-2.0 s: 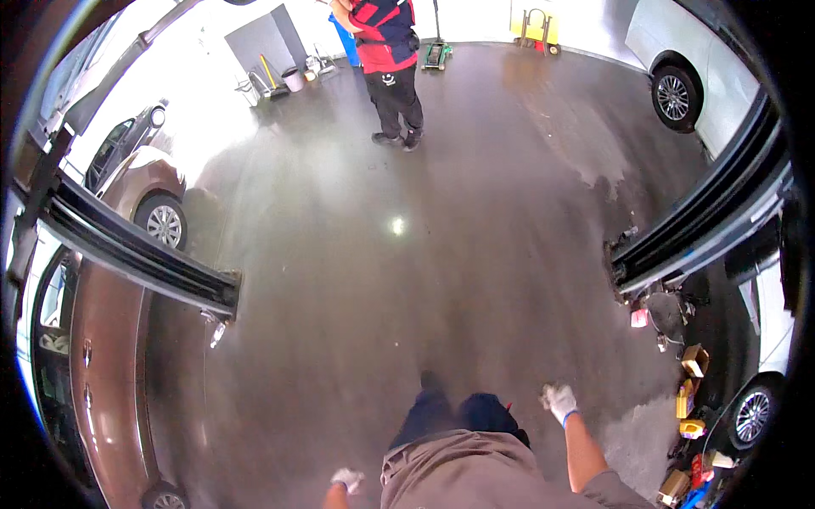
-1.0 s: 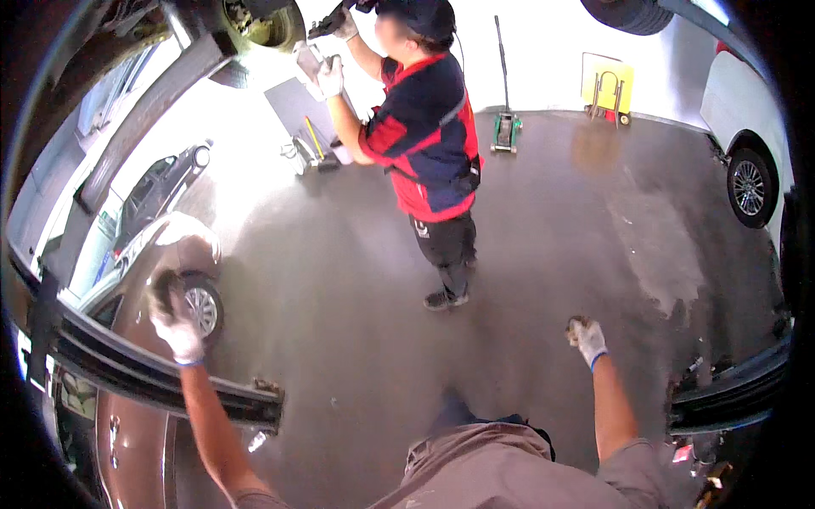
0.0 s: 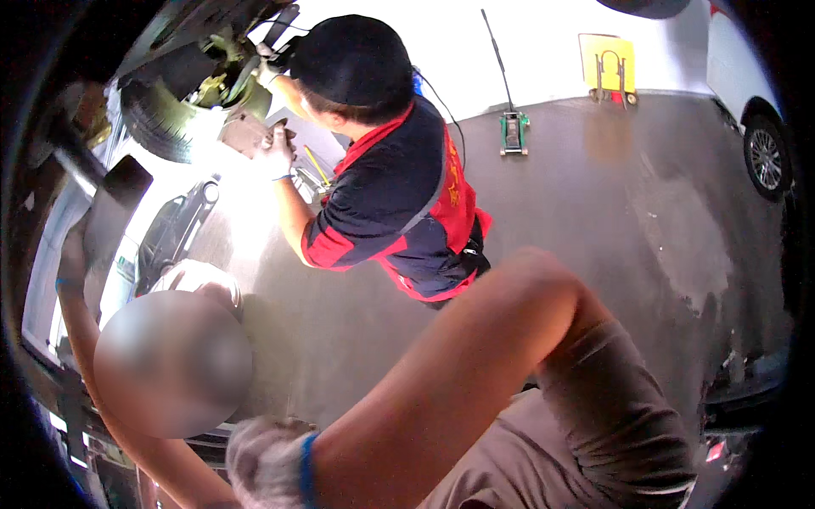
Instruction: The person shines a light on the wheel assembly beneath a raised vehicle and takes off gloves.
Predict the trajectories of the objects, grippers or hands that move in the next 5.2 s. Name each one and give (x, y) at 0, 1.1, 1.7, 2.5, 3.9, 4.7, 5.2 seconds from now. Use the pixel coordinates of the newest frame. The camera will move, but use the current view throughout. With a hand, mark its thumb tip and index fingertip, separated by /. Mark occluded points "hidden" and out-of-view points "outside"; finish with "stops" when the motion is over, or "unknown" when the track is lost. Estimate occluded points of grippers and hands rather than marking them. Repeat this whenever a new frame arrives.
right hand: (312, 474)/(306, 460) (275, 478)/(271, 459) (352, 389)/(359, 372) (540, 377)/(545, 376) (522, 380)/(532, 379) stops

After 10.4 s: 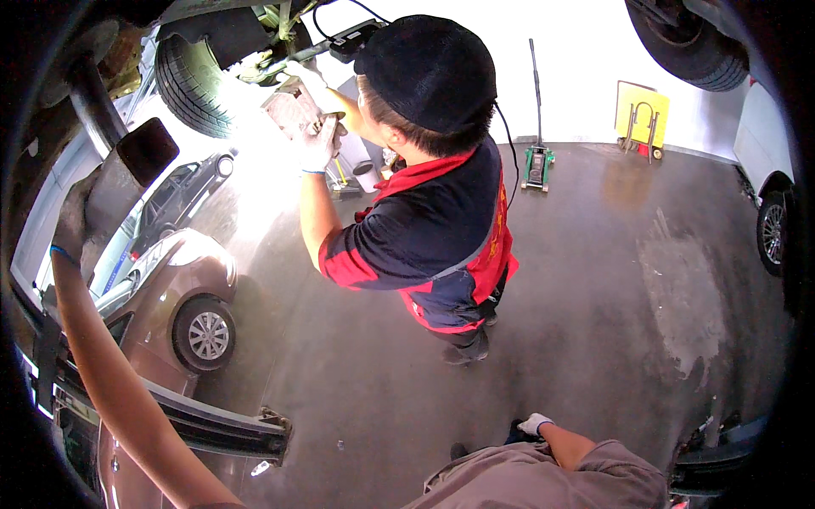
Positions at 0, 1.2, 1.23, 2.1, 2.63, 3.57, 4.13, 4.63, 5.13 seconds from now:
left hand: (93, 176)/(107, 173) (96, 194)/(108, 187) (95, 194)/(107, 187) (94, 188)/(108, 182) (99, 183)/(112, 179) (101, 185)/(116, 179) (97, 202)/(110, 193) (103, 226)/(117, 215) (102, 225)/(115, 214)

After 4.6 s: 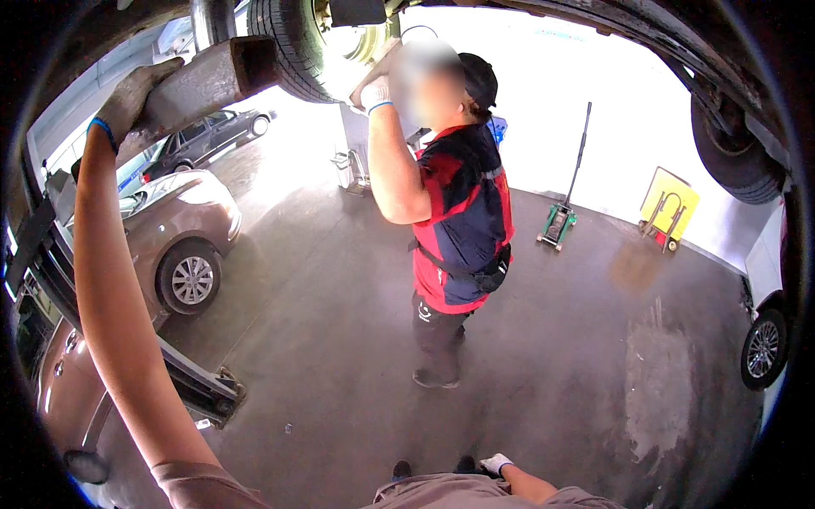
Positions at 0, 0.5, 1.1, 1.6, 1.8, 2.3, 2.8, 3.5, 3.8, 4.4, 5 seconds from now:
left hand: (168, 68)/(184, 69) (168, 66)/(181, 68) (162, 64)/(174, 66) (165, 59)/(177, 63) (168, 47)/(181, 49) (181, 35)/(194, 39) (210, 4)/(219, 10) outside stops
right hand: (481, 464)/(483, 465) (481, 463)/(484, 465) (474, 462)/(481, 463) (471, 460)/(479, 462) (474, 457)/(484, 458) (479, 456)/(488, 460) (491, 451)/(501, 453) (616, 320)/(600, 313) unknown

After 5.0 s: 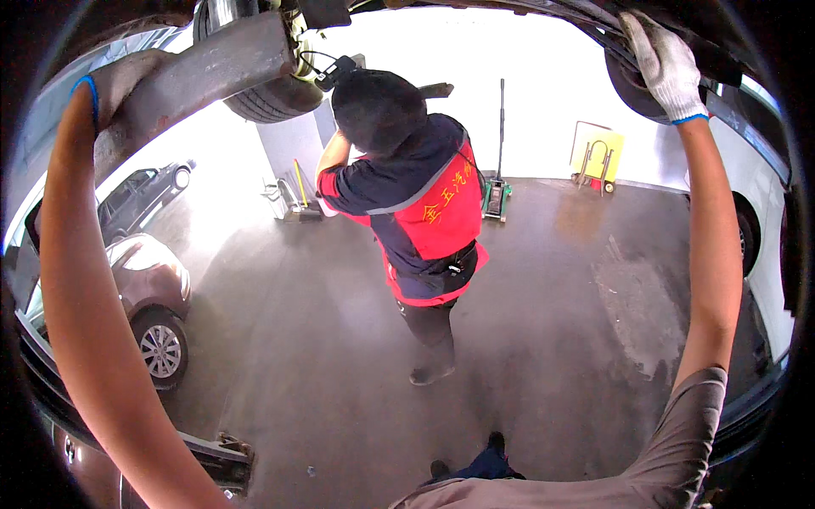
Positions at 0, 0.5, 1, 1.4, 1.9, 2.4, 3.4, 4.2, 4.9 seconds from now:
left hand: (166, 70)/(179, 66) (155, 62)/(164, 58) (178, 62)/(187, 57) (181, 67)/(191, 64) (174, 47)/(183, 46) (171, 61)/(181, 61) (177, 68)/(188, 73) (156, 61)/(168, 60) (155, 66)/(167, 67)
right hand: (640, 36)/(628, 15) (630, 19)/outside (511, 304)/(518, 282) (519, 452)/(526, 451) (491, 419)/(494, 410) (496, 435)/(502, 435) (476, 450)/(484, 445) (474, 453)/(483, 454) (469, 453)/(474, 449)

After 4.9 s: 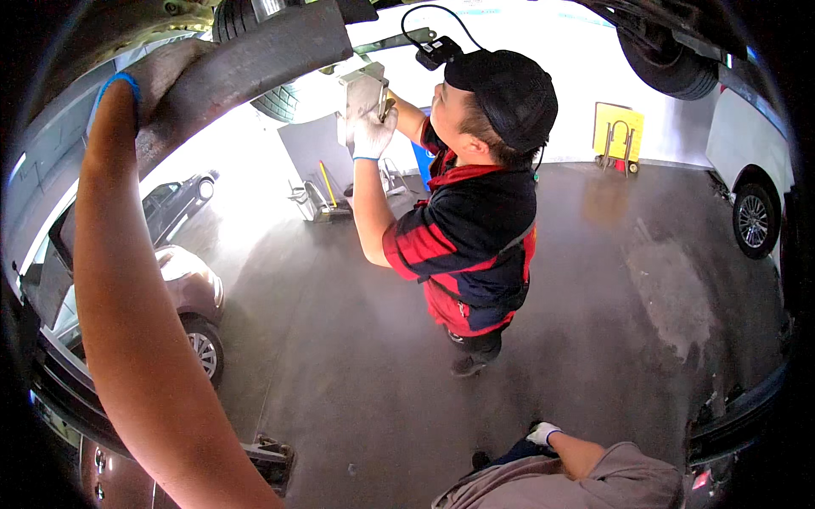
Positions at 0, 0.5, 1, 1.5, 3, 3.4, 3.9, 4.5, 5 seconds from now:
left hand: (211, 62)/(223, 64) (204, 56)/(219, 53) (204, 54)/(218, 49) (197, 56)/(210, 54) (187, 56)/(198, 59) (167, 62)/(182, 62) (154, 81)/(164, 81) (125, 93)/(131, 100) (172, 71)/(176, 90)
right hand: (529, 439)/(533, 436) (529, 440)/(533, 439) (529, 440)/(533, 439) (526, 440)/(530, 439) (522, 441)/(527, 437) (523, 442)/(529, 438) (536, 428)/(540, 423) (562, 414)/(566, 415) (552, 423)/(557, 421)

